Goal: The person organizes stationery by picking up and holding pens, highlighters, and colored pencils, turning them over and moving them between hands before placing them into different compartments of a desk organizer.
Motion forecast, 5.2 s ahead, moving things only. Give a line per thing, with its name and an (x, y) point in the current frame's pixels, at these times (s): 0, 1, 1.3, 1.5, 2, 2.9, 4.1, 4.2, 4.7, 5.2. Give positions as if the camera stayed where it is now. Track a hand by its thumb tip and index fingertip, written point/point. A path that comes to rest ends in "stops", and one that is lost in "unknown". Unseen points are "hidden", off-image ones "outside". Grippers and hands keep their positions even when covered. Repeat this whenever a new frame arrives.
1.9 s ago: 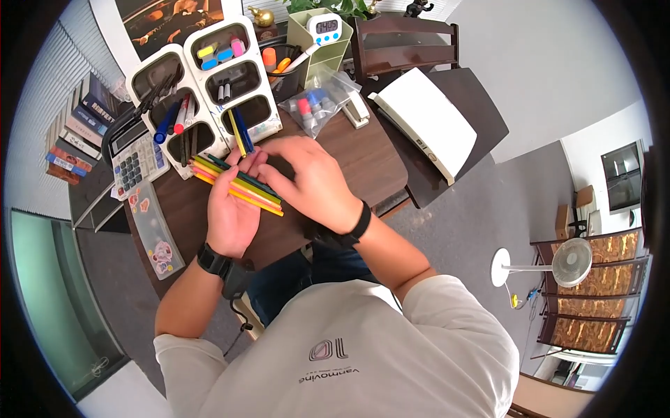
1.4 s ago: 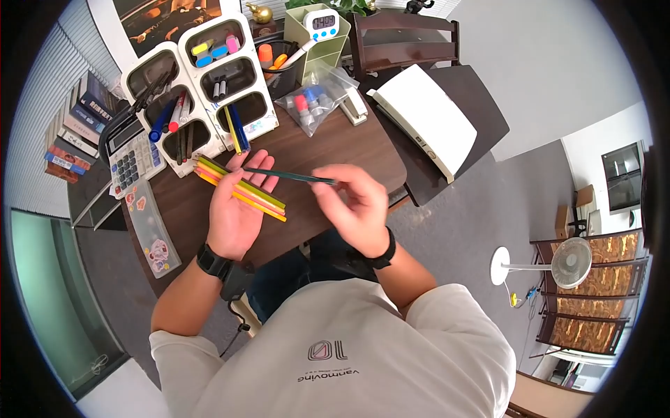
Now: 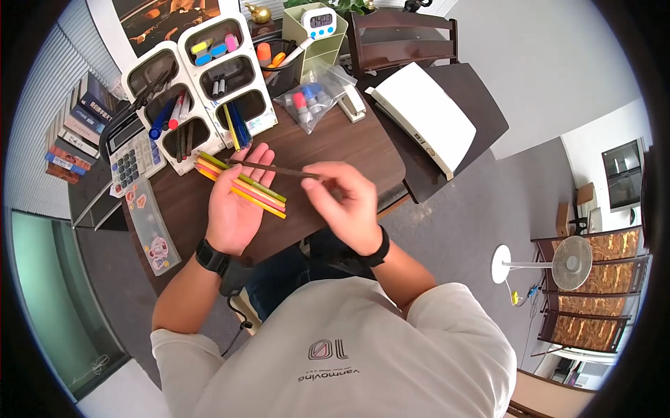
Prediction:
dark brown pencil: (272, 168) (246, 123) (246, 123) (246, 123) hidden hidden hidden hidden hidden hidden
olive green pencil: (243, 177) (239, 173) (243, 175) (282, 172) (258, 121) (251, 119) stops
reddish brown pencil: hidden hidden hidden (245, 182) (254, 172) (281, 166) (257, 120) (257, 120) (257, 120) hidden
light orange pencil: (241, 183) (237, 179) (241, 183) (242, 183) (252, 177) (256, 178) (251, 167) (256, 168) (290, 123) (258, 116)
pink pencil: (241, 188) (237, 185) (242, 188) (242, 187) (252, 181) (254, 182) (251, 171) (256, 175) (257, 171) (258, 170)
golden yellow pencil: (241, 192) (238, 190) (243, 193) (243, 192) (253, 185) (256, 188) (251, 179) (256, 181) (256, 176) (257, 174)
left hand: (236, 165)/(252, 143) (225, 156)/(242, 142) (235, 165)/(254, 142) (231, 167)/(252, 143) (245, 172)/(250, 153) stops
right hand: (307, 185)/(309, 171) (269, 154)/(265, 138) (278, 202)/(283, 197) (306, 182)/(308, 171) (276, 144)/(269, 128) (315, 177)/(316, 167) (283, 191)/(292, 186) (291, 190)/(299, 184) (309, 149)/(310, 133) (274, 139)/(269, 121)

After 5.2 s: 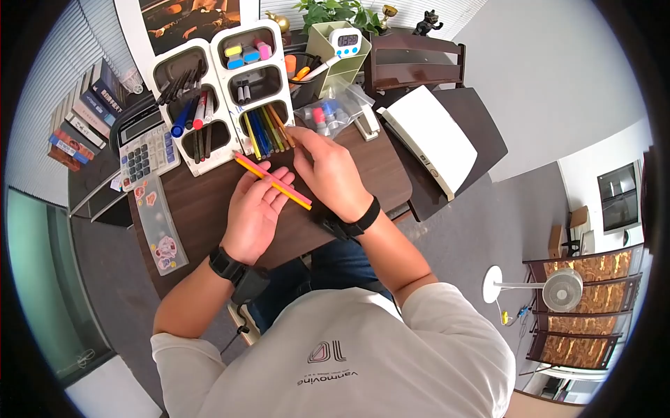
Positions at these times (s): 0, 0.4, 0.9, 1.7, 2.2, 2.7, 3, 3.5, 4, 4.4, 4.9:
pink pencil: (273, 179) (272, 174) (319, 154) (250, 136) stops
golden yellow pencil: (272, 183) (269, 179) (270, 181) (253, 173) (292, 194) (264, 133) (257, 130) (254, 135) stops
bunch of white pens with black caps: (244, 92) (244, 92) (244, 92) (244, 92) (244, 92) (244, 92) (244, 92) (244, 92) (243, 93) (300, 136) (286, 187)
left hand: (267, 177)/(269, 163) (269, 175)/(273, 164) (261, 171)/(271, 161) (251, 166)/(262, 163) (246, 169)/(268, 172) (241, 150)/(265, 146) (245, 152)/(268, 147) (243, 145)/(265, 137) (242, 149)/(266, 149) (280, 177)/(294, 169) (279, 175)/(291, 177)
right hand: (298, 150)/(295, 133) (310, 199)/(315, 194) (352, 176)/(357, 162) (273, 179)/(271, 161) (332, 210)/(334, 198) (282, 158)/(280, 145) (273, 159)/(270, 148) (275, 154)/(276, 132) (249, 108)/(245, 96) (333, 141)/(325, 131) (311, 215)/(312, 189)

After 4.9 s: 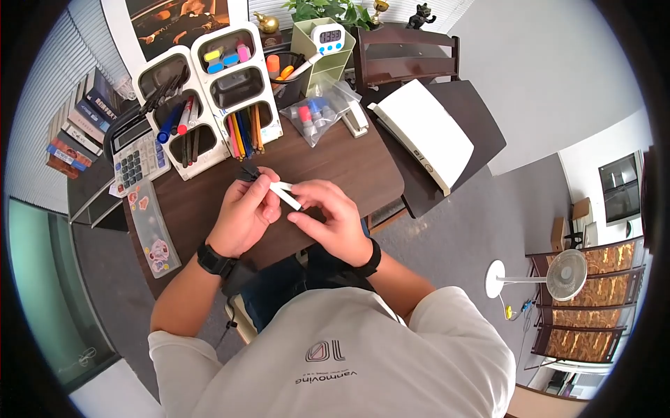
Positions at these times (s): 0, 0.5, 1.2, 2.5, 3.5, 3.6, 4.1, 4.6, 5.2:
olive green pencil: hidden hidden hidden (281, 179) (252, 182) (249, 182) (230, 184) hidden hidden
light orange pencil: (259, 129) (259, 129) hidden (294, 201) hidden hidden hidden (247, 188) (274, 147)
pink pencil: (232, 137) (232, 137) (232, 137) (268, 185) hidden hidden hidden hidden hidden
golden yellow pencil: (238, 136) (238, 136) (238, 136) hidden hidden hidden hidden hidden (252, 197)
lemon yellow pencil: hidden hidden hidden (252, 192) hidden hidden hidden (231, 204) (235, 210)
bunch of white pens with black caps: (272, 187) (278, 183) (227, 100) (232, 94) stops
left hand: (262, 176)/(274, 178) (241, 175)/(277, 170) (234, 155)/(264, 161) (288, 214)/(295, 216) (287, 196)/(287, 183) (267, 181)/(278, 176) (237, 178)/(249, 173) (235, 189)/(242, 174) (225, 193)/(245, 174)
right hand: (295, 215)/(294, 189) (288, 195)/(286, 177) (229, 115)/(215, 99) (323, 197)/(316, 192) (271, 217)/(262, 195) (267, 211)/(263, 187) (262, 218)/(260, 196) (271, 220)/(270, 198) (298, 167)/(298, 149)

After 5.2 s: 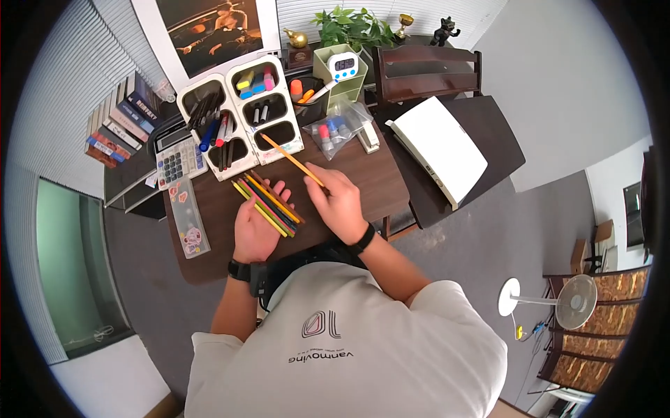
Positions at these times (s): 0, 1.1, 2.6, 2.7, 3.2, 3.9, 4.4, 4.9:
reddish brown pencil: hidden (268, 198) (294, 147) (288, 145) (274, 148) stops
light orange pencil: (293, 161) (269, 150) stops
golden yellow pencil: (274, 200) (263, 196) (266, 203) (266, 204) (265, 205) (282, 195) (284, 143) (280, 147)
left hand: (252, 195)/(270, 180) (245, 201)/(261, 179) (235, 206)/(263, 185) (236, 207)/(262, 185) (233, 208)/(260, 185) (235, 212)/(260, 186) (266, 215)/(262, 188) (266, 213)/(261, 187)
right hand: (311, 179)/(312, 164) (290, 218)/(293, 199) (305, 165)/(304, 150) (295, 162)/(292, 148) (294, 187)/(293, 175) (313, 208)/(311, 193) (292, 162)/(289, 148) (289, 165)/(282, 151)

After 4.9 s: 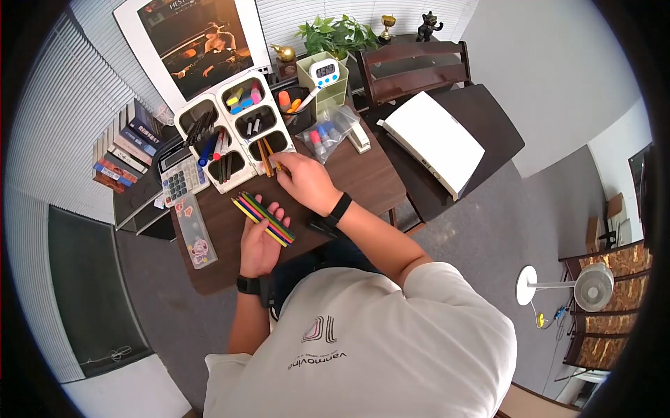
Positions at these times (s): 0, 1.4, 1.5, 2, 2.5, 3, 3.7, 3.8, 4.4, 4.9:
dark green pencil: (269, 214) (285, 164) (279, 159) hidden hidden hidden (275, 153) (275, 153) hidden hidden
dark brown pencil: hidden hidden hidden (263, 211) (265, 212) (265, 210) (262, 208) (263, 203) (308, 165) (280, 151)
olive green pencil: (266, 216) (272, 210) (272, 209) (264, 204) (272, 213) (286, 154) (273, 154) stops
right hand: (282, 171)/(275, 158) (287, 170)/(281, 155) (284, 172)/(278, 156) (287, 219)/(294, 217) (292, 217)/(293, 211) (296, 171)/(291, 155) (287, 217)/(291, 211) (285, 226)/(291, 222) (319, 177)/(319, 167) (290, 169)/(283, 152)

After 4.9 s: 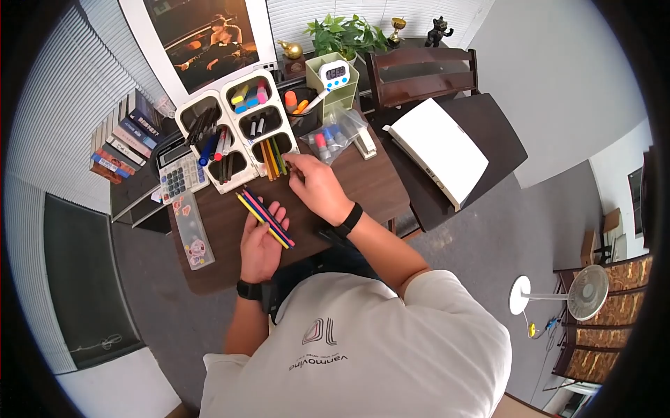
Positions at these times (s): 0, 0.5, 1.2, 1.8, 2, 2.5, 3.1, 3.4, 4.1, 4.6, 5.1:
pink pencil: (269, 217) (260, 213) (271, 219) (272, 219) (264, 215) (300, 183) (285, 151) stops
navy blue pencil: (270, 215) (266, 213) (304, 164) (285, 155) (285, 155) (285, 155) hidden hidden hidden hidden hidden
blue pencil: (265, 219) (261, 219) (266, 219) (264, 219) (261, 216) (268, 217) (268, 219) (266, 217) (270, 164) hidden hidden
lemon yellow pencil: (262, 220) (259, 223) (263, 220) (261, 220) (258, 217) (262, 217) (263, 216) (262, 218) (262, 217) (256, 219) (277, 223)
left hand: (266, 222)/(262, 197) (267, 218)/(260, 197) (267, 224)/(261, 198) (263, 219)/(257, 198) (262, 219)/(257, 197) (263, 223)/(260, 196) (265, 221)/(260, 200) (264, 220)/(260, 199) (260, 219)/(258, 199) (254, 223)/(257, 212) (255, 217)/(274, 219)
right hand: (294, 173)/(288, 155) (285, 235)/(293, 230) (315, 184)/(311, 168) (299, 182)/(295, 163) (289, 237)/(295, 230) (332, 195)/(331, 182) (284, 175)/(292, 155) (292, 224)/(291, 199) (281, 189)/(275, 175) (263, 201)/(261, 184) (300, 234)/(296, 222)

